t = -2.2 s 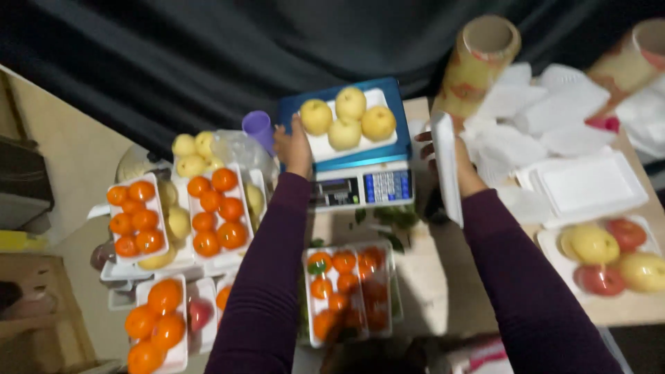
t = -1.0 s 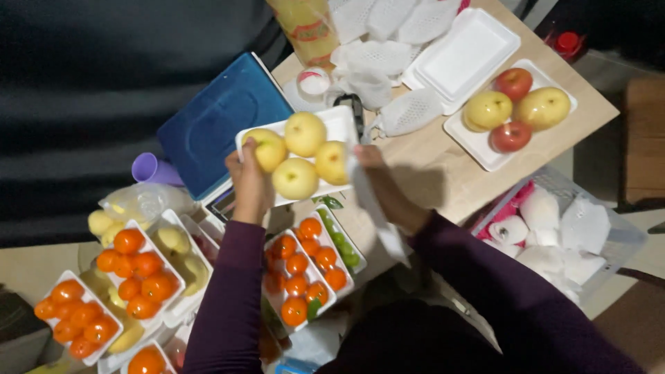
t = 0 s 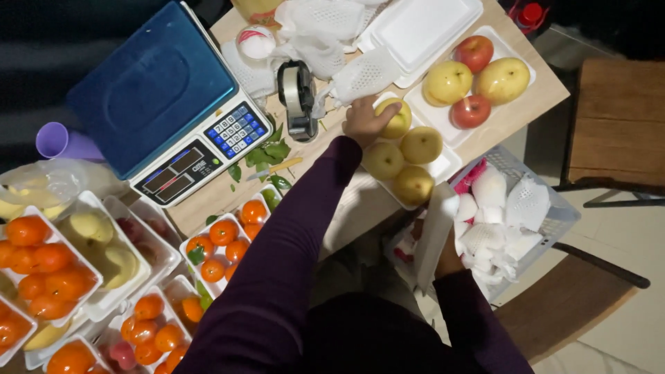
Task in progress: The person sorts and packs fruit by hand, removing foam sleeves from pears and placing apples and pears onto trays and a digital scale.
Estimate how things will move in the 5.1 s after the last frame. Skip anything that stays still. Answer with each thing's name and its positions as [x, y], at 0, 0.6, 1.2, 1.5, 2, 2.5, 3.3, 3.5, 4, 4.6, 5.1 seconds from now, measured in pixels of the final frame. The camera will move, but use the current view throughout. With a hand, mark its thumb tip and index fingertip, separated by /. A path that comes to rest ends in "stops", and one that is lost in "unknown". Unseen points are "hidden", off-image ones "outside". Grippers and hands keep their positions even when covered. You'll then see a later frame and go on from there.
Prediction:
white foam tray: [434, 237] [430, 203] [314, 143] [305, 140] [334, 83] [270, 108] [451, 15] [415, 15] [411, 26] stops
white foam tray: hidden hidden hidden hidden hidden hidden hidden hidden [444, 215] [336, 193] [334, 196]
stack of white foam trays: [424, 28] [424, 28] [424, 28] [424, 28] [424, 28] [428, 18] [447, 28] [415, 20] [405, 47] stops
left hand: [401, 106]/[379, 101] [419, 209]/[404, 167] [292, 149]/[287, 128] [276, 141]/[275, 125] [290, 33]/[310, 52] [253, 119]/[255, 111] [424, 20]/[430, 19] [396, 7]/outside [376, 69]/[368, 40] [368, 252]/[377, 219] [403, 307]/[406, 291]
right hand: [431, 192]/[427, 195] [453, 191]/[460, 182] [414, 66]/[413, 44] [400, 79]/[409, 31] [384, 124]/[372, 89] [395, 77]/[401, 67] unknown

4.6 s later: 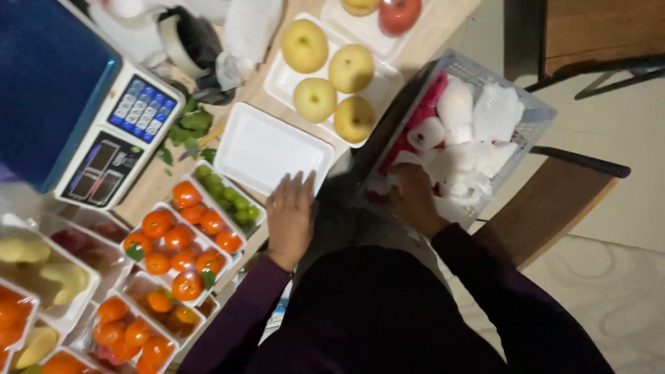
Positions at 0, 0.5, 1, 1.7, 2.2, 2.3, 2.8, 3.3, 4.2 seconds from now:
fruit in white foam wrap: hidden hidden hidden [494, 155] [499, 146] [490, 149] [436, 167] [400, 194] hidden
left hand: [315, 211]/[313, 173] [374, 253]/[375, 237] [381, 237]/[388, 221] [426, 196]/[431, 165] [404, 185]/[422, 163] [404, 186]/[418, 165] [426, 159]/[417, 149] [391, 180]/[390, 180] [465, 178]/[458, 152]
right hand: [392, 185]/[386, 174] [378, 192]/[382, 176] [424, 150]/[421, 144] [428, 167]/[441, 156] [484, 149]/[506, 135] [472, 153]/[497, 134] [441, 174]/[448, 156] [460, 144]/[503, 133] [531, 165]/[507, 157]

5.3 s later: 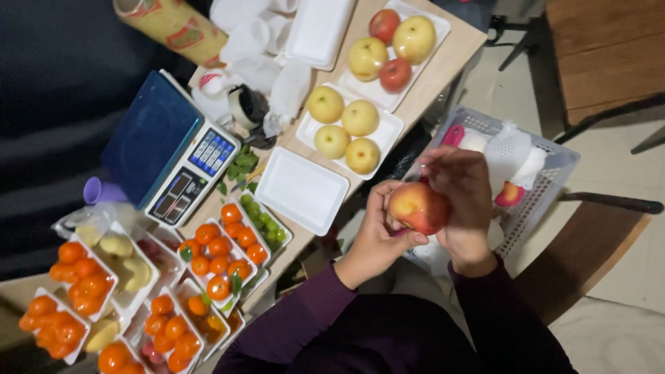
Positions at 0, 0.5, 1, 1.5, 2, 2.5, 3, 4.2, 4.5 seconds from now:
red-yellow apple: [419, 208] [362, 207] [385, 221] [288, 184] [289, 171] stops
left hand: [425, 238]/[399, 182] [375, 238]/[340, 188] [392, 239]/[369, 196] [292, 186]/[284, 171] [286, 170]/[292, 156] [283, 164]/[280, 148] [372, 262]/[376, 256] [485, 254]/[469, 209] [457, 237]/[462, 215]
right hand: [439, 176]/[448, 167] [365, 214]/[363, 184] [403, 209]/[398, 198] [420, 221]/[429, 201] [448, 262]/[449, 276] [488, 239]/[492, 225] [472, 233]/[484, 207] [504, 210]/[498, 213] [496, 208]/[494, 210]

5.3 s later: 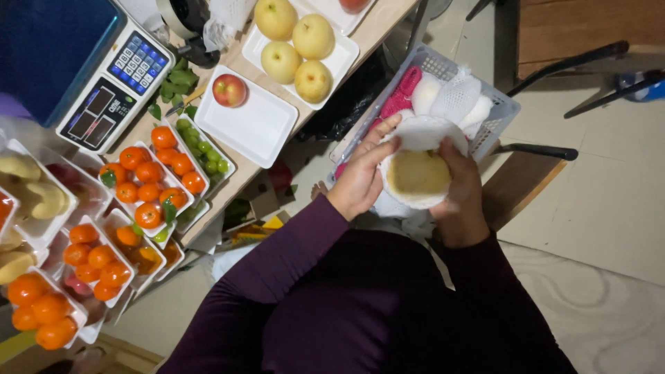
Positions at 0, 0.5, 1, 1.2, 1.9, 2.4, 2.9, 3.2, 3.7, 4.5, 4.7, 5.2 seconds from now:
yellow pear: [418, 175] [406, 168] [389, 170] [366, 169] [400, 177] [423, 170] [403, 179] [401, 184] [394, 178] [351, 161] [356, 168] [355, 169]
left hand: [398, 142]/[396, 117] [425, 177]/[393, 137] [389, 174]/[380, 148] [374, 169]/[362, 150] [399, 164]/[392, 155] [403, 137]/[401, 145] [406, 139]/[413, 165] [399, 154]/[408, 178] [390, 145]/[405, 167] [324, 131]/[381, 148] [326, 136]/[384, 157] [326, 134]/[376, 147]
right hand: [443, 135]/[429, 133] [428, 135]/[435, 136] [443, 131]/[455, 124] [445, 134]/[465, 129] [419, 145]/[400, 142] [459, 151]/[441, 138] [421, 169]/[431, 171] [457, 145]/[456, 170] [418, 152]/[420, 158] [433, 159]/[450, 114] [405, 165]/[405, 160] [389, 183]/[402, 162]

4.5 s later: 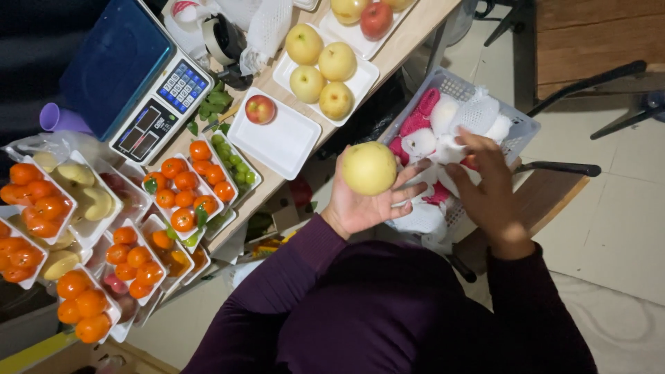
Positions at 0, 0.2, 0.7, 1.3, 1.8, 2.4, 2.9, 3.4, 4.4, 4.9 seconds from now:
yellow pear: [369, 168] [374, 175] [373, 175] [307, 162] [266, 134] [260, 136] stops
red apple: [474, 156] [474, 156] [474, 156] [474, 156] [474, 156] [474, 156] [475, 156] [466, 158] [432, 168] [406, 153]
pink foam net sleeve: hidden hidden [474, 161] [474, 161] [474, 161] [474, 161] [473, 165] [462, 166] [432, 170] [450, 137]
left hand: [345, 142]/[397, 156] [346, 146]/[400, 165] [346, 144]/[393, 155] [285, 156]/[298, 141] [254, 120]/[259, 130] [243, 134]/[231, 129] [296, 194]/[294, 182] [297, 214]/[299, 205] [428, 197]/[402, 162] [383, 153]/[376, 137]
right hand: [447, 168]/[462, 125] [420, 173]/[420, 168] [405, 191]/[418, 171] [475, 173]/[493, 142] [458, 203]/[460, 193] [455, 173]/[466, 162] [459, 169]/[475, 163] [461, 158]/[472, 163] [428, 156]/[434, 150] [446, 120]/[442, 137]

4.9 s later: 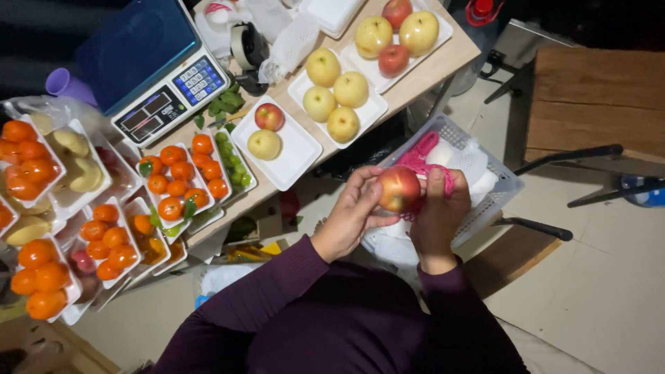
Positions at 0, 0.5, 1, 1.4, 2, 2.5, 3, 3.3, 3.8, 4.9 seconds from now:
red apple: [399, 189] [345, 194] [298, 144] [297, 139] [301, 144] [295, 142] stops
pink foam net sleeve: [441, 183] [454, 195] [470, 207] stops
yellow pear in white foam net: hidden hidden hidden hidden [424, 202] [407, 208] [414, 194] [405, 182] [398, 184] [396, 185]
left hand: [378, 185]/[374, 169] [330, 167]/[373, 185] [311, 155]/[297, 129] [299, 157]/[303, 130] [295, 163]/[303, 129] [325, 203]/[328, 179] [410, 208]/[408, 165] [383, 174]/[394, 157] [377, 166]/[390, 153] [385, 189]/[378, 169]
right hand: [440, 167]/[434, 181] [453, 175]/[459, 189] [472, 235]/[494, 224] [459, 255]/[475, 247] [404, 228]/[406, 209] [397, 217]/[413, 197] [439, 191]/[428, 180] [404, 188]/[430, 156] [435, 170]/[424, 157] [457, 188]/[436, 147]

